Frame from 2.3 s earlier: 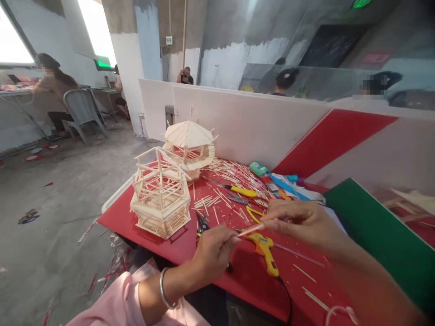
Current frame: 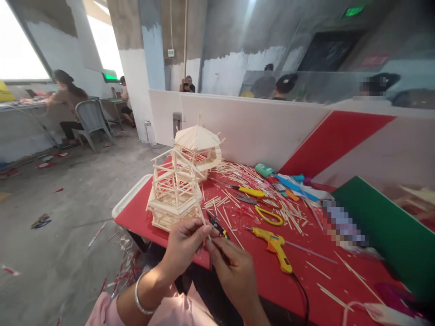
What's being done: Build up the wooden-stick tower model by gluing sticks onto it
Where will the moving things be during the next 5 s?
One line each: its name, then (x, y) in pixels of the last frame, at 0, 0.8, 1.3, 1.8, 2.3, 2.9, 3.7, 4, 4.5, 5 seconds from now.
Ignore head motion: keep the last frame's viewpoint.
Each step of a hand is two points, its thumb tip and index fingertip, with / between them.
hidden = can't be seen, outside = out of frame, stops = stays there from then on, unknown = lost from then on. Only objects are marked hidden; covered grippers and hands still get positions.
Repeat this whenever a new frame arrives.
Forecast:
thin wooden stick: (205, 225) (179, 182) (177, 178) stops
left hand: (210, 223)/(212, 233) (176, 179)/(181, 185) (175, 175)/(170, 192) (176, 175)/(174, 191) (175, 175)/(173, 191) stops
right hand: (210, 246)/(203, 238) (181, 204)/(180, 216) (178, 204)/(176, 217) (178, 200)/(175, 210) (178, 199)/(174, 211) (178, 196)/(174, 209) (178, 194)/(174, 197) stops

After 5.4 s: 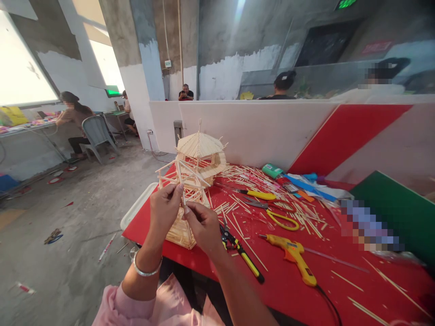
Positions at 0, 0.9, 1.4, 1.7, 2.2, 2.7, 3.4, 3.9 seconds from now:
thin wooden stick: (181, 187) (182, 187) (182, 189) (185, 207) (211, 227) (232, 244) (239, 235) (249, 242)
black and yellow wire-stripper pliers: (234, 244) (234, 244) (234, 244) (234, 244) (234, 244) (234, 244) (263, 278) (259, 268)
left hand: (181, 185)/(176, 202) (181, 185)/(176, 202) (181, 186)/(178, 202) (182, 213)/(185, 202) (221, 267)/(223, 275) (229, 253)/(227, 264) (237, 243)/(234, 254) (237, 250)/(235, 263)
right hand: (185, 208)/(180, 211) (185, 208)/(180, 211) (185, 208)/(179, 211) (196, 227)/(189, 227) (243, 273)/(234, 266) (226, 266)/(235, 242) outside/(254, 299) (272, 314)/(254, 265)

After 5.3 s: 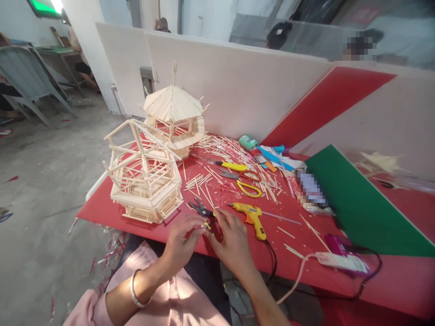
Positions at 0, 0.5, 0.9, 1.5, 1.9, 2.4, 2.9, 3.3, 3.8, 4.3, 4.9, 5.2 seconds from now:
thin wooden stick: hidden (194, 226) (184, 207) (152, 201) (153, 200) (130, 185) (131, 166) (125, 163) (129, 165) (125, 158) (126, 151) (127, 151)
black and yellow wire-stripper pliers: (209, 217) (210, 233) stops
yellow hot glue gun: (251, 215) (251, 215) (251, 215) (251, 215) (251, 215) (251, 215) (251, 215) (252, 213) (265, 207) (288, 195) (187, 115) (177, 113)
left hand: (202, 226)/(205, 229) (183, 224)/(183, 221) (176, 222)/(182, 225) (153, 212)/(158, 221) (154, 208)/(159, 213) (131, 196)/(139, 206) (138, 157)/(135, 175) (131, 155)/(130, 158) (137, 154)/(128, 164) (139, 155)/(129, 164) (135, 155)/(123, 162) (137, 155)/(125, 163)
right hand: (208, 229)/(212, 211) (207, 231)/(204, 231) (187, 202)/(187, 199) (149, 192)/(153, 188) (150, 197)/(150, 194) (149, 218)/(120, 223) (168, 205)/(151, 197) (260, 215)/(258, 209) unknown

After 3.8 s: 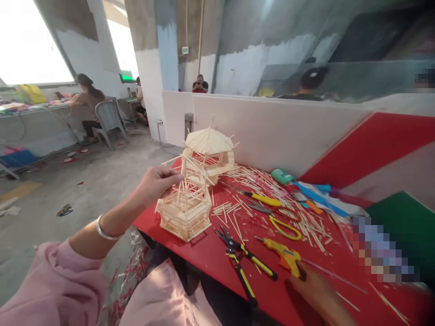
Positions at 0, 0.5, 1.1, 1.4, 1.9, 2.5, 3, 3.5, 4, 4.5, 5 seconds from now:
thin wooden stick: (181, 184) (180, 179) (181, 174) (182, 174) (182, 173) (183, 177) (185, 180) stops
yellow hot glue gun: (305, 249) (326, 236) (224, 154) (218, 153) (217, 152) (225, 161) (221, 179) (221, 182) (307, 243) (301, 268) (297, 269)

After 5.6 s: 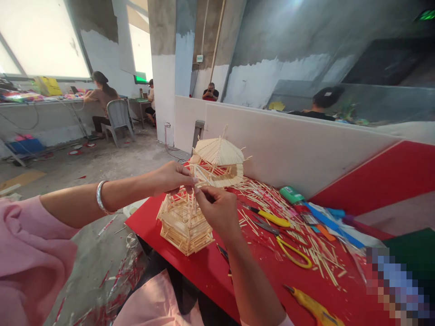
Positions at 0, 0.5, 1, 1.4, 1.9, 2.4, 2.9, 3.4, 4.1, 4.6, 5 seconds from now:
yellow hot glue gun: (317, 311) (317, 311) (317, 311) (317, 311) (317, 311) (317, 311) (314, 307) (320, 293) (238, 199) (239, 201) (244, 204)
right hand: (195, 188)/(194, 198) (195, 189)/(193, 199) (197, 187)/(196, 200) (204, 199)/(199, 200) (193, 213)/(191, 220) (194, 214)/(193, 222) (311, 308)/(310, 297) (312, 303)/(315, 303) (229, 211)/(237, 205) (235, 214)/(239, 207) (233, 214)/(243, 211)

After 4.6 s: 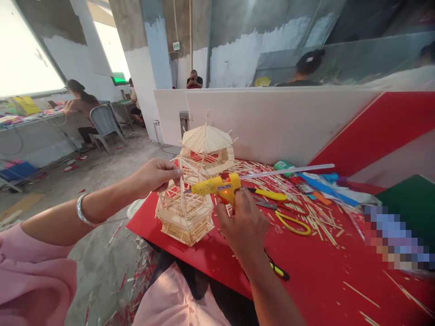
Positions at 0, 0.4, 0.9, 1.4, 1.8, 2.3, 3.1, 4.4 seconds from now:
yellow hot glue gun: (221, 187) (226, 188) (310, 243) (316, 257) (326, 278) stops
right hand: (225, 199)/(229, 192) (223, 199)/(233, 194) (282, 245)/(298, 249) unknown

